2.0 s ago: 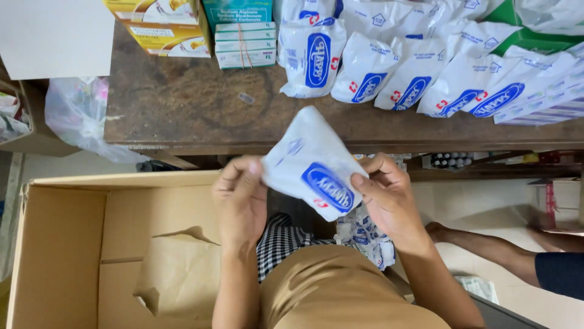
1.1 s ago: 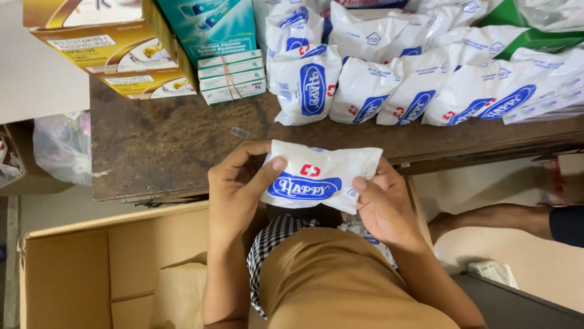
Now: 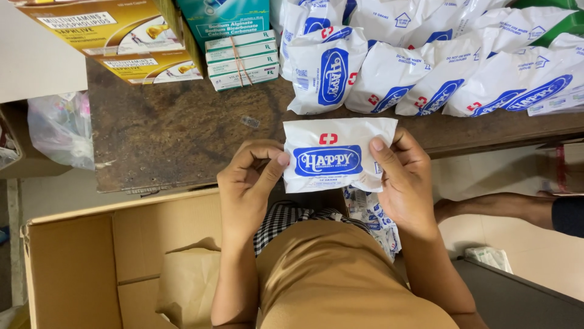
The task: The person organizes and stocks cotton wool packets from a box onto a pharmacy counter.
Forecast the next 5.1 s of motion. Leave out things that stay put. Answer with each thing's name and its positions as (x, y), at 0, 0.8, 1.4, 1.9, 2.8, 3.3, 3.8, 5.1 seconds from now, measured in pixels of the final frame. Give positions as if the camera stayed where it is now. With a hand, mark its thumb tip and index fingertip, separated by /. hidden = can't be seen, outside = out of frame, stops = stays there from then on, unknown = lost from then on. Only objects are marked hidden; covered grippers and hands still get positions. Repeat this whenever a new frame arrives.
white Happy cotton wool packet: (336, 155) (313, 168) (315, 164) (343, 187) (339, 154) (337, 151) (359, 187) (330, 106)
left hand: (284, 161)/(283, 158) (313, 210)/(299, 130) (261, 156)/(307, 139) (303, 140)/(322, 173) (303, 165)/(300, 136) (298, 165)/(293, 133) (306, 161)/(321, 156) (313, 139)/(296, 107)
right hand: (381, 144)/(375, 140) (372, 200)/(361, 170) (355, 189)/(363, 125) (377, 189)/(366, 156) (396, 148)/(392, 143) (395, 149)/(389, 142) (354, 182)/(354, 136) (336, 141)/(364, 114)

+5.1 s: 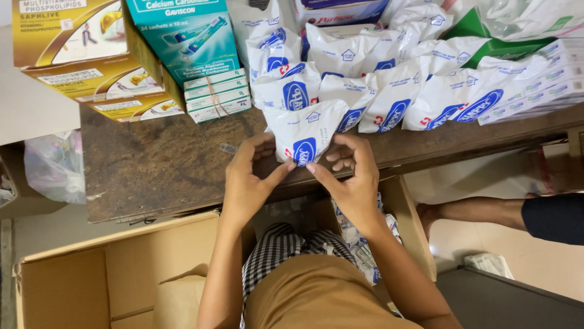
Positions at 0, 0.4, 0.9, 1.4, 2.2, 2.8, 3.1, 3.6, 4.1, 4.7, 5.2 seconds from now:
white Happy cotton wool packet: (303, 133) (297, 166) stops
white Happy cotton wool packet: hidden hidden hidden hidden (323, 224) (332, 201) (342, 194) (357, 186) (341, 185) (351, 199) (349, 229)
left hand: (291, 165)/(272, 136) (289, 189)/(278, 182) (324, 241)/(317, 234) (325, 244)/(317, 236) (338, 232)/(314, 219) (315, 216)/(303, 196) (309, 196)/(308, 182) (313, 203)/(311, 203) (329, 227)/(317, 189) (332, 230)/(326, 202) (313, 198)/(317, 192)
right hand: (312, 165)/(334, 139) (363, 186)/(368, 183) (349, 236)/(357, 231) (332, 215)/(331, 199) (329, 230)/(329, 216) (342, 211)/(353, 171) (359, 209)/(367, 159) (388, 161)/(385, 160) (383, 180)/(388, 136) (372, 219)/(371, 180) (372, 243)/(364, 208)

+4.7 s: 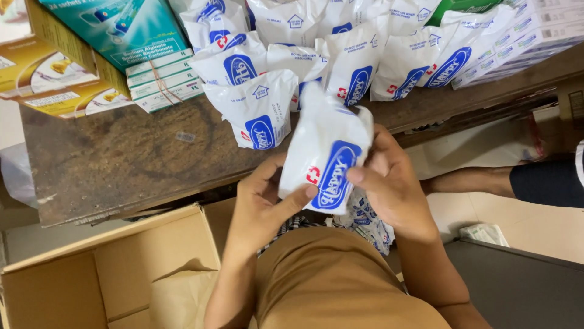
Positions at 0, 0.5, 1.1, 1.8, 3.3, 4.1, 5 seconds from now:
white Happy cotton wool packet: (327, 154) (326, 185) (328, 191) (276, 181) (322, 215) (307, 204) (411, 36)
left hand: (308, 189)/(301, 161) (280, 151)/(286, 147) (279, 157)/(289, 152) (255, 197)/(256, 148) (337, 253)/(328, 208) (322, 244)/(311, 208) (410, 79)/outside
right hand: (351, 171)/(348, 132) (353, 199)/(343, 164) (356, 204)/(348, 165) (330, 202)/(348, 164) (268, 202)/(266, 205) (310, 197)/(261, 158) (445, 49)/(449, 7)

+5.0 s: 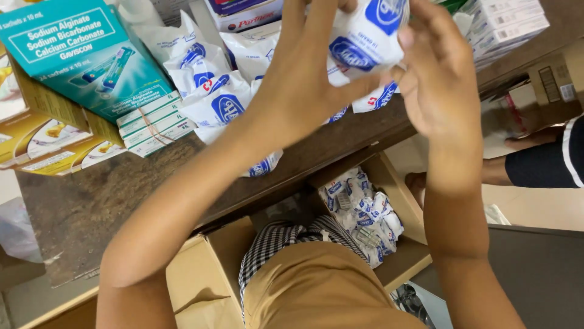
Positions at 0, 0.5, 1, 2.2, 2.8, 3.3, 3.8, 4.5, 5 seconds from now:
white Happy cotton wool packet: (370, 32) (369, 8) (356, 16) hidden hidden hidden hidden (367, 57) (367, 57)
white Happy cotton wool packet: hidden hidden hidden (348, 177) (350, 171) (341, 185) (334, 209) (334, 188) (312, 189)
left hand: (374, 72)/outside (358, 23)/outside (342, 35)/outside (325, 224)/(319, 216) (345, 211)/(334, 203) (346, 201)/(332, 196) (326, 216)/(316, 212) (310, 221)/(300, 204) (279, 209)/(269, 186)
right hand: (403, 40)/(402, 0) outside outside (358, 224)/(357, 220) (348, 181)/(365, 173) (350, 187)/(350, 182) (349, 204)/(341, 186) (356, 190)/(351, 149) (346, 181)/(336, 153)

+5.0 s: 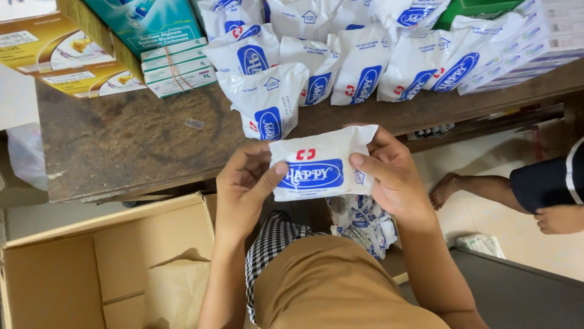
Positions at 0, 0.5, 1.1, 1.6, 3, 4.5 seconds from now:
white Happy cotton wool packet: (319, 165) (327, 160) (363, 151) (341, 201) (312, 175) (317, 160)
left hand: (284, 169)/(278, 146) (279, 166)/(276, 166) (305, 186)/(291, 151) (343, 196)/(340, 181) (346, 134)/(356, 119) (358, 126)/(370, 113)
right hand: (356, 157)/(351, 130) (370, 142)/(364, 133) (405, 154)/(401, 142) (360, 180)/(358, 169) (311, 214)/(315, 182) (314, 205)/(299, 161)

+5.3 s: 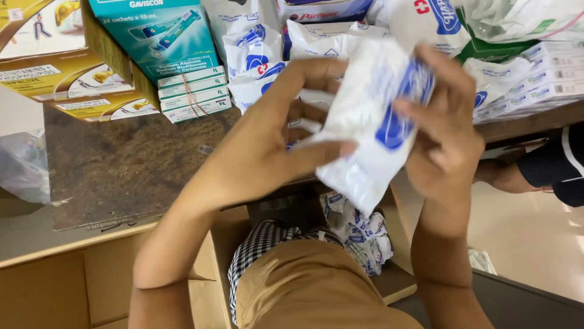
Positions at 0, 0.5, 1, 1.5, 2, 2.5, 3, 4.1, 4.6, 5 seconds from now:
white Happy cotton wool packet: (376, 119) (392, 16) (395, 23) (381, 27) (382, 52) stops
white Happy cotton wool packet: hidden hidden hidden hidden hidden hidden (345, 222) (342, 215) (336, 228) (321, 227)
left hand: (350, 155)/(345, 75) (387, 34)/outside (405, 42)/outside (383, 60)/outside (403, 107)/(409, 37) (334, 236)/(330, 224) (349, 237)/(338, 228) (344, 218)/(334, 216) (315, 225)/(316, 215) (306, 243)/(283, 222)
right hand: (381, 129)/(409, 95) (408, 4)/outside unknown

